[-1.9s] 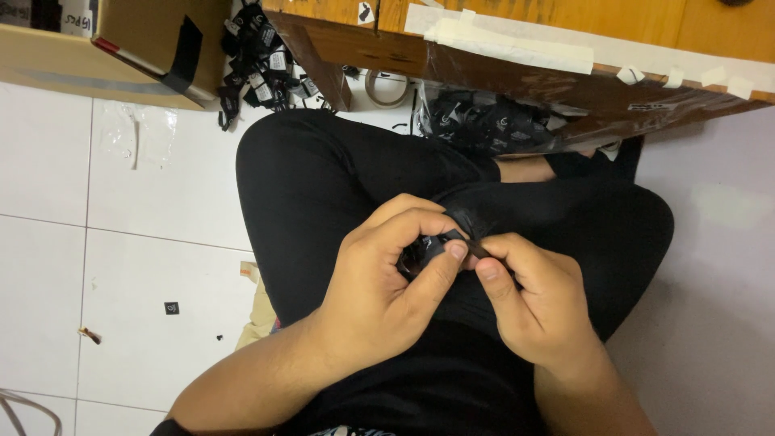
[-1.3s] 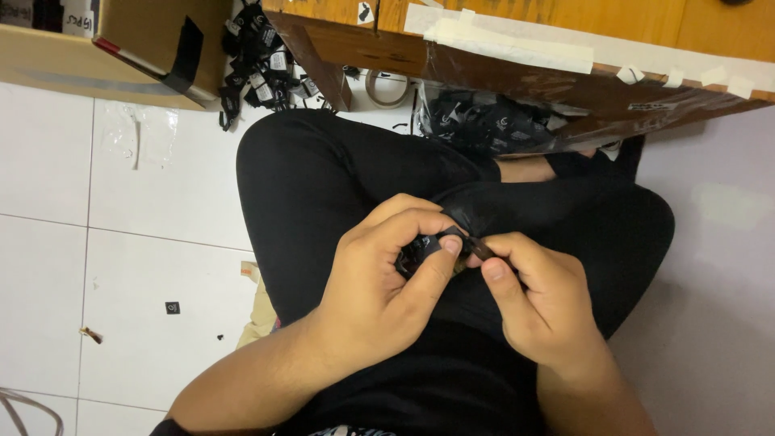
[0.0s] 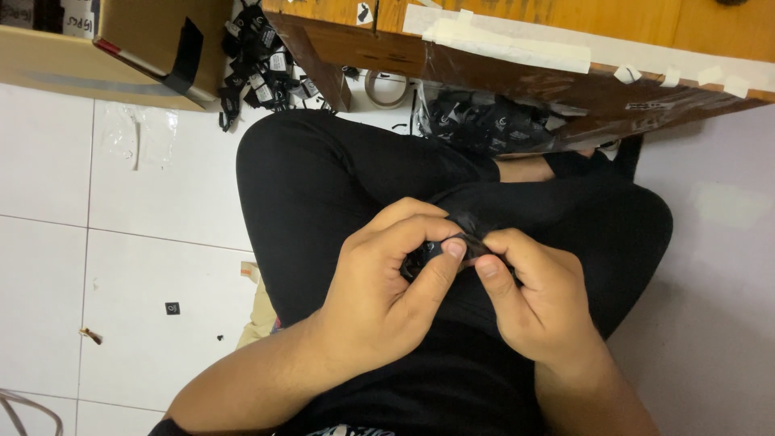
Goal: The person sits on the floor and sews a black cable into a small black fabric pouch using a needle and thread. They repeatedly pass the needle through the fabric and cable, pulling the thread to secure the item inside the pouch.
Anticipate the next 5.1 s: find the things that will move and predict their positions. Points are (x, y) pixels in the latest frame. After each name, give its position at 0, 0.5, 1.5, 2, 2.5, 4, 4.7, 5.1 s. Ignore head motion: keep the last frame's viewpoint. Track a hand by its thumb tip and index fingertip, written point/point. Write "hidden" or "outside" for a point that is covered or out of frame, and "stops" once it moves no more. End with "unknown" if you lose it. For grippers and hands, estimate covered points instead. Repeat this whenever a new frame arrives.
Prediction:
right hand: (475, 260)/(472, 261) (475, 260)/(471, 262) (476, 262)/(468, 262) (475, 261)/(470, 259) (475, 259)/(468, 256) (492, 256)/(466, 253) (482, 263)/(471, 258) (481, 261)/(469, 255)

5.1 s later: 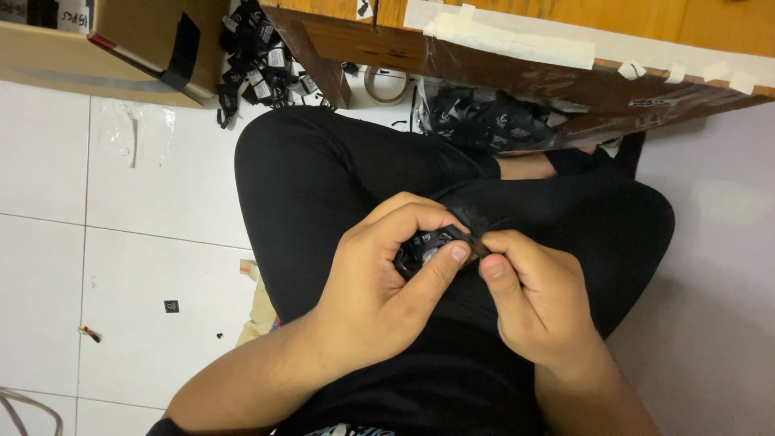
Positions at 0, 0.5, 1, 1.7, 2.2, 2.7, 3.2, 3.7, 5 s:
bunch of black fabric labels: (426, 247) (427, 252) (436, 250) (429, 232) (432, 238) (445, 239) (452, 229) (455, 240) (433, 230)
small black thread snips: (484, 251) (508, 249) (544, 256) (517, 266) (523, 259) (530, 244) (534, 225) (526, 220) (524, 222)
left hand: (459, 252)/(463, 238) (460, 260)/(465, 242) (461, 270)/(460, 260) (445, 243)/(436, 231) (443, 246)/(444, 219) (460, 251)/(458, 231) (463, 242)/(463, 230) (461, 252)/(471, 234) (457, 235)/(458, 226)
right hand: (481, 260)/(469, 253) (513, 256)/(486, 249) (486, 257)/(500, 247) (463, 246)/(475, 243) (468, 251)/(477, 243) (479, 242)/(487, 231) (485, 229)/(489, 217) (483, 229)/(481, 217) (475, 229)/(477, 220)

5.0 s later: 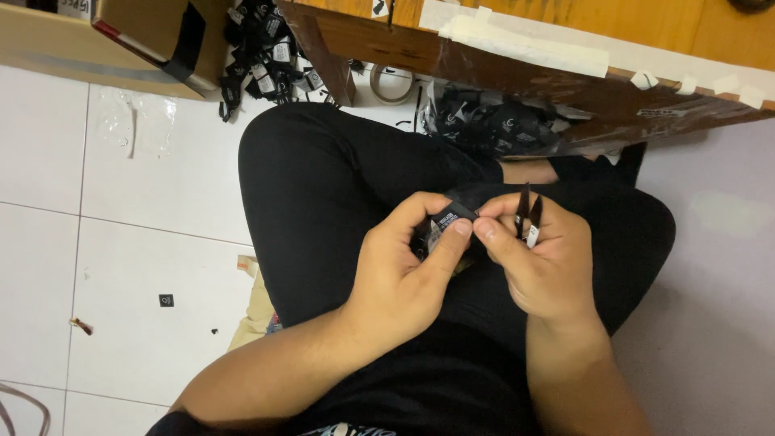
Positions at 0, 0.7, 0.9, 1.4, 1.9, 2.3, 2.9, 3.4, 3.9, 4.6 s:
small black thread snips: (529, 222) (497, 236) (491, 236) stops
right hand: (481, 228)/(483, 219) (489, 247)/(479, 220) (485, 251)/(478, 224) (488, 253)/(482, 226) (483, 252)/(477, 229) (478, 251)/(471, 235) (478, 248)/(468, 234) (486, 243)/(472, 235) (482, 247)/(470, 234) (479, 250)/(475, 235)

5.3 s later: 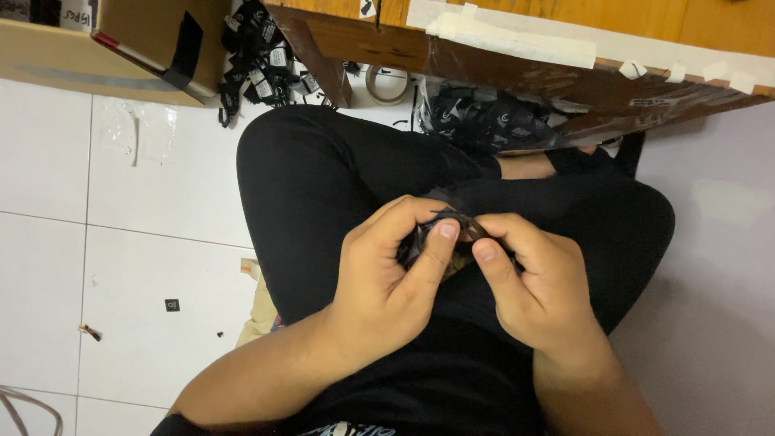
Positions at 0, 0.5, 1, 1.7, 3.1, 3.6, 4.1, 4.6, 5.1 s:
bunch of black fabric labels: (423, 233) (425, 238) (420, 235) (424, 241) (425, 248) (425, 248) (422, 246) (436, 247) (443, 257)
small black thread snips: (483, 235) (480, 233) (479, 237) (479, 237) (478, 240) (480, 241) (479, 238) (534, 241) (539, 237)
left hand: (452, 230)/(461, 228) (456, 235)/(463, 231) (449, 233)/(459, 229) (454, 237)/(462, 233) (459, 242)/(466, 238) (458, 244)/(469, 240) (455, 240)/(462, 240) (456, 249)/(464, 236) (461, 260)/(468, 244)
right hand: (476, 248)/(468, 232) (473, 245)/(465, 234) (474, 247)/(466, 240) (472, 249)/(464, 234) (466, 248)/(460, 237) (464, 250)/(457, 238) (475, 247)/(467, 249) (489, 249)/(491, 211) (494, 237)/(493, 229)

